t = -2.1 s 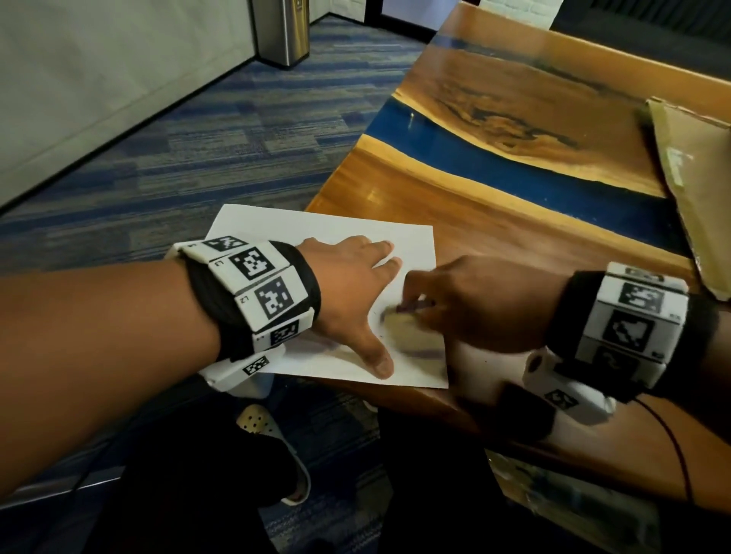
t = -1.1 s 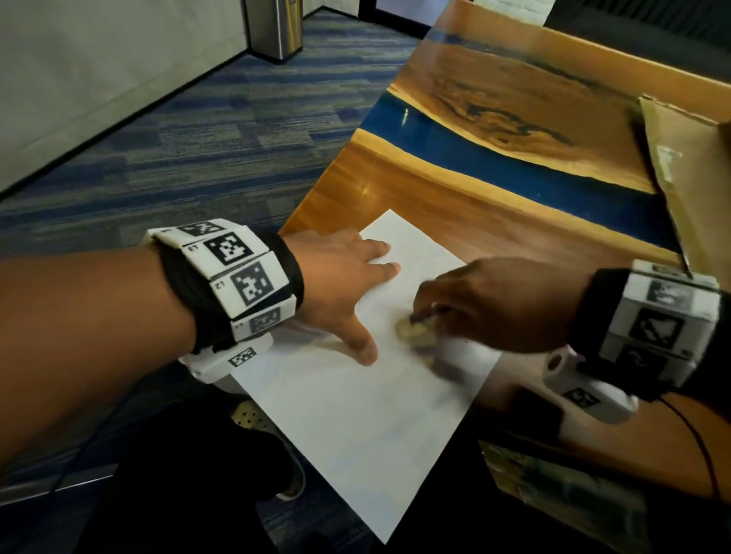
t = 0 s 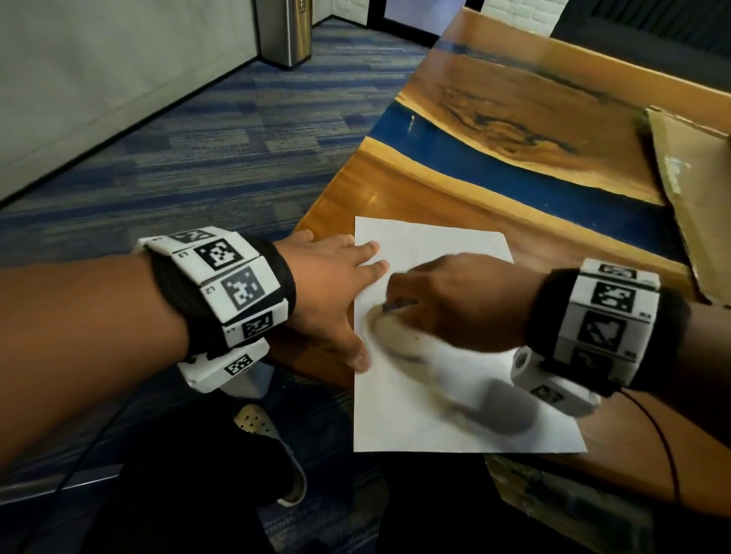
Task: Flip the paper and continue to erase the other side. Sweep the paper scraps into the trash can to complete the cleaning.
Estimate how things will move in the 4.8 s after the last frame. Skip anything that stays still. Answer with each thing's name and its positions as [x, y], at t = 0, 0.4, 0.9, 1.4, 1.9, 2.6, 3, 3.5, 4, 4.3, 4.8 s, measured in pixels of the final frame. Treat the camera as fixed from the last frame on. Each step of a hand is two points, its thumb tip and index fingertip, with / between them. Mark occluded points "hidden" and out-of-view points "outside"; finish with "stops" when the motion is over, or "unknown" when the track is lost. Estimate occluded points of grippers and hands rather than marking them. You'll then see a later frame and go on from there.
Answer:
white sheet of paper: [448, 337] [448, 337] [448, 337] [367, 316] [357, 246] [415, 131] [454, 122] [447, 160] [455, 170] stops
white eraser in sleeve: [394, 306] [392, 283] [430, 296] [557, 247] stops
left hand: [368, 367]/[385, 259] [369, 366]/[384, 252] [368, 367]/[391, 265] [325, 292]/[311, 223] [258, 215]/[248, 214] [288, 173]/[282, 185] [343, 142]/[328, 75] [389, 219]/[412, 196] [403, 202]/[421, 177] [378, 261]/[360, 204] [357, 291]/[353, 255]
right hand: [396, 314]/[394, 307] [397, 286]/[398, 280] [441, 298]/[439, 294] [528, 275]/[532, 252] [440, 262]/[450, 241] [516, 177]/[498, 182] [505, 170]/[496, 172] [498, 182]/[487, 198] [542, 255]/[534, 240] [460, 257]/[460, 241] [405, 275]/[418, 252]

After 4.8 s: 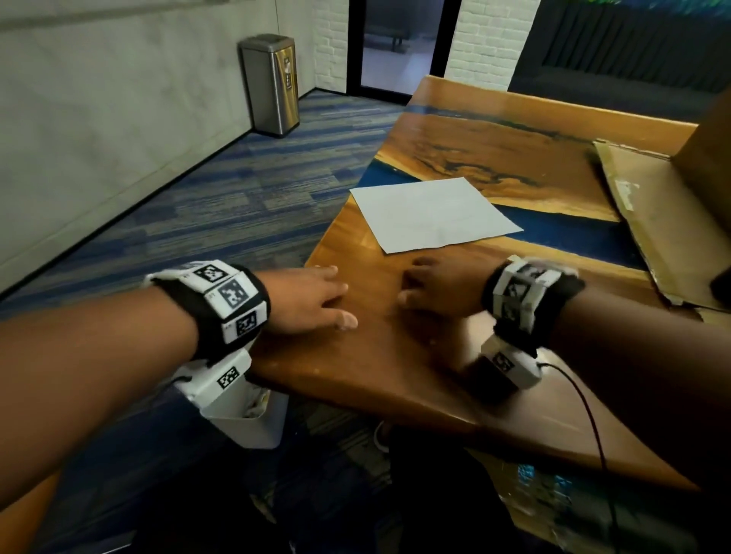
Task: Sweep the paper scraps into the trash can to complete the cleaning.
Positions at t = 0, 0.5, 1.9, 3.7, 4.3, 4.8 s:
small white trash can: [248, 414] [248, 414] [248, 414] [248, 414] [245, 379] [253, 383]
left hand: [355, 320]/[349, 291] [370, 298]/[371, 292] [375, 325]/[372, 289] [211, 281]/[214, 274] [231, 387]/[198, 393] [224, 396]/[223, 408]
right hand: [395, 302]/[405, 283] [385, 293]/[388, 270] [469, 308]/[497, 307] [500, 382]/[530, 341] unknown

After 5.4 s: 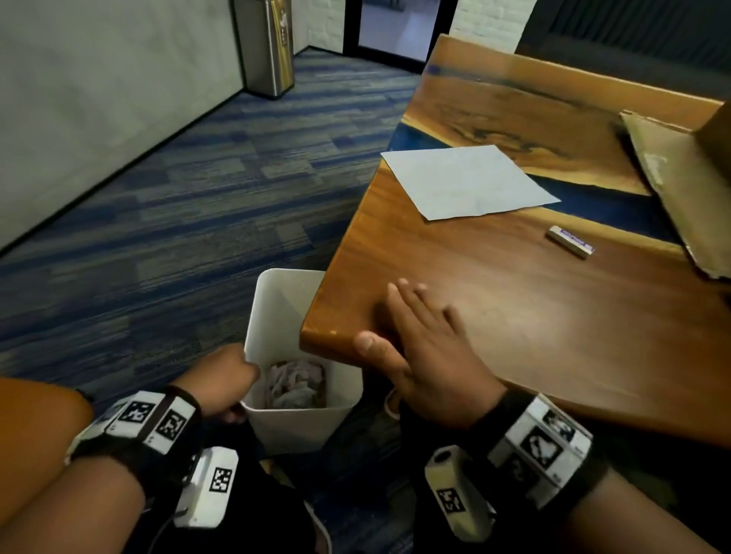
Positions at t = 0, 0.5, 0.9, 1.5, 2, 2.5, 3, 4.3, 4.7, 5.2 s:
small white trash can: [299, 363] [293, 372] [293, 373] [283, 377] [283, 376] [282, 376] [283, 370] [286, 376] [292, 379] [292, 373]
left hand: [250, 374]/[262, 386] [248, 377]/[269, 374] [238, 390]/[259, 384] [232, 399]/[251, 391] [242, 401]/[253, 392] [236, 401]/[255, 386] [240, 394]/[259, 382] [246, 403]/[266, 386] stops
right hand: [367, 335]/[387, 284] [338, 341]/[371, 292] [437, 311]/[460, 280] [523, 320]/[548, 305] [300, 289]/[306, 251] [324, 327]/[355, 267] [322, 288]/[317, 256] [341, 263]/[375, 241] [393, 292]/[401, 256] [409, 301]/[416, 260]

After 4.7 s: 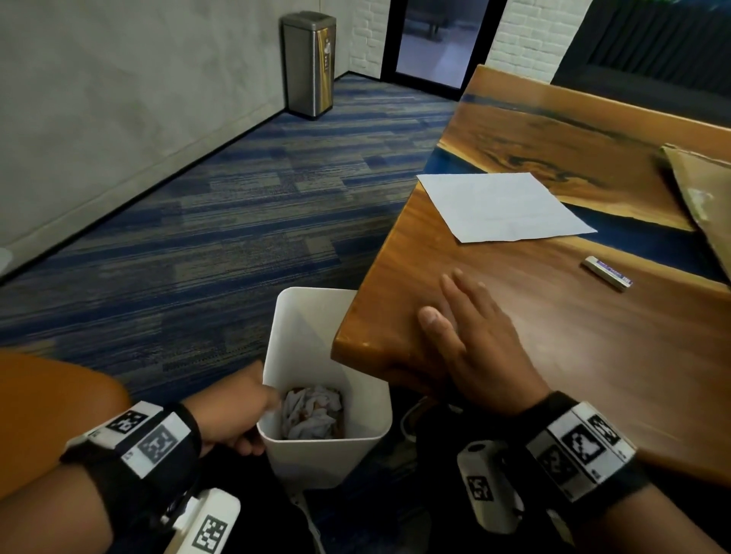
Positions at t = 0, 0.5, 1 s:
right hand: [427, 309]/[435, 275] [443, 319]/[450, 280] unknown

